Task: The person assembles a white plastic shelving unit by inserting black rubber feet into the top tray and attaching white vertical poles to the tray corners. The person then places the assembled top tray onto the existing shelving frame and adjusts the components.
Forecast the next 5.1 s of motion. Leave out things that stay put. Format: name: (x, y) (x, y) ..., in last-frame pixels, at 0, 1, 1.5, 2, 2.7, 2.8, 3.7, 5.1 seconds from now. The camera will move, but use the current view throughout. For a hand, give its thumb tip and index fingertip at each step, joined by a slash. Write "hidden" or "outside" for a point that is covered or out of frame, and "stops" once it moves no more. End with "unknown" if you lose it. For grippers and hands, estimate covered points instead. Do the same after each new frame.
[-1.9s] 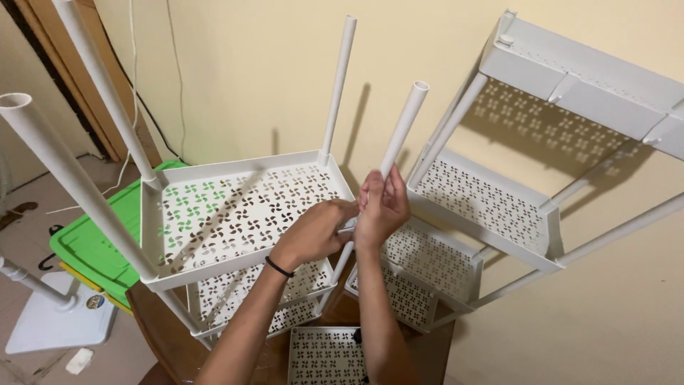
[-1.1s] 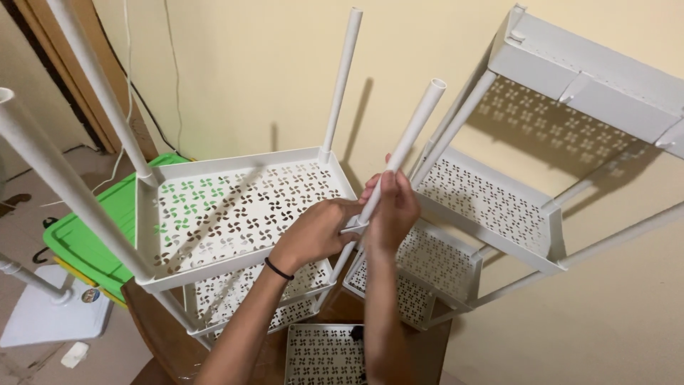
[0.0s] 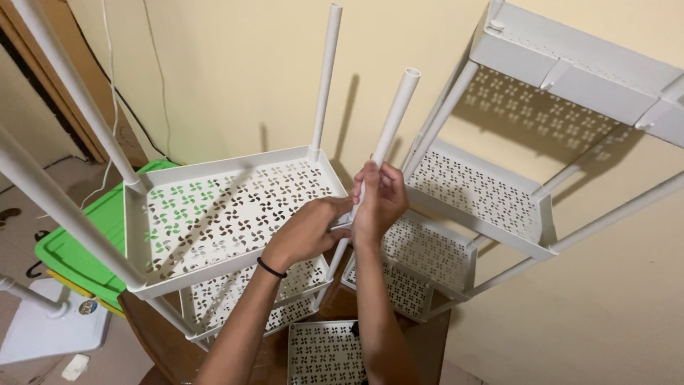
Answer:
white plastic pole: (386, 144) (385, 144) (389, 146) (381, 145) (386, 149) (387, 148) (392, 145) (408, 130)
right hand: (370, 164)/(369, 165) (356, 189)/(371, 184) (360, 191)/(366, 187) (355, 196)/(352, 189) (350, 200)/(365, 203) (352, 200)/(366, 202) (352, 203)/(364, 190) (402, 210)/(404, 186)

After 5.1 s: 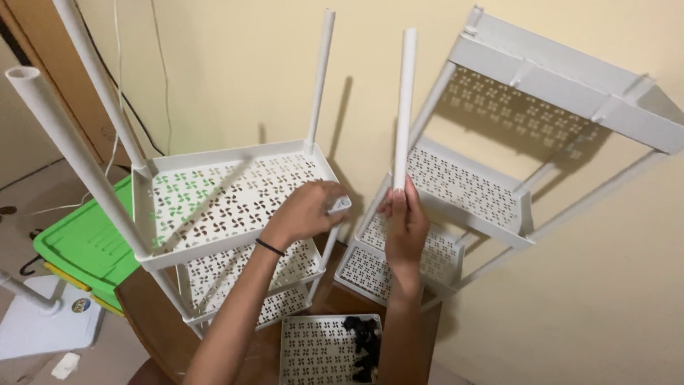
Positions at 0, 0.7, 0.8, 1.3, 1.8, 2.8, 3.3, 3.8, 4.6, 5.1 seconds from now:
white plastic pole: (404, 120) (346, 236) (343, 249) (353, 306) (326, 336) (315, 324) (303, 317) (318, 320) (312, 321) (309, 316)
bunch of black caster wheels: (364, 346) (364, 346) (364, 346) (364, 346) (364, 346) (364, 346) (363, 337) (360, 338) (354, 347) (347, 351)
left hand: (350, 215)/(356, 202) (313, 223)/(314, 195) (306, 240)/(306, 214) (301, 317)/(301, 303) (289, 336)/(290, 333) (287, 323)/(281, 318) (277, 321)/(270, 316) (291, 313)/(281, 304) (283, 316)/(271, 307) (281, 317)/(269, 309)
right hand: (398, 194)/(400, 173) (385, 267)/(387, 258) (389, 280)/(391, 262) (411, 306)/(409, 302) (366, 331)/(364, 329) (352, 334)/(350, 313) (346, 333)/(347, 314) (344, 347)/(346, 335) (350, 330)/(352, 327) (350, 320)/(351, 316)

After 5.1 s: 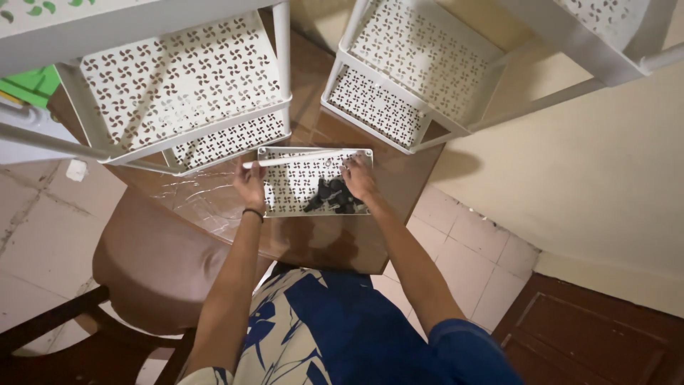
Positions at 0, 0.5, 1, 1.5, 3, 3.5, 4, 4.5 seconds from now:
white plastic pole: (291, 159) (292, 158) (312, 160) (317, 158) stops
bunch of black caster wheels: (336, 196) (339, 195) (335, 198) (335, 198) (340, 195) (346, 196) (339, 197) (323, 201)
left hand: (256, 161)/(240, 151) (257, 159)/(240, 150) (280, 157)/(268, 159) (289, 173)/(280, 157) (327, 205)/(326, 189) (338, 199)/(344, 182) (339, 202)/(341, 181) (313, 207)/(312, 187)
right hand: (339, 164)/(341, 159) (320, 179)/(328, 181) (354, 169)/(354, 166) (350, 171)/(346, 163) (354, 178)/(353, 170) (361, 182)/(360, 180) (360, 194)/(352, 177) (340, 189)/(333, 176)

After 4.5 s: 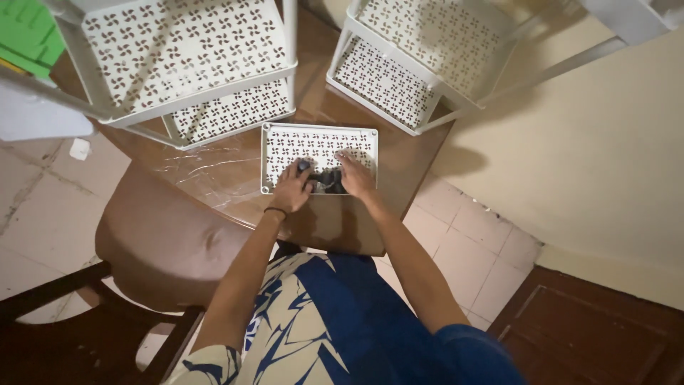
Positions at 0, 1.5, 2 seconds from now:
bunch of black caster wheels: (324, 179) (284, 229) (284, 229)
left hand: (313, 184)/(313, 164) outside outside
right hand: (341, 166)/(335, 153) (180, 43)/outside (55, 39)/outside

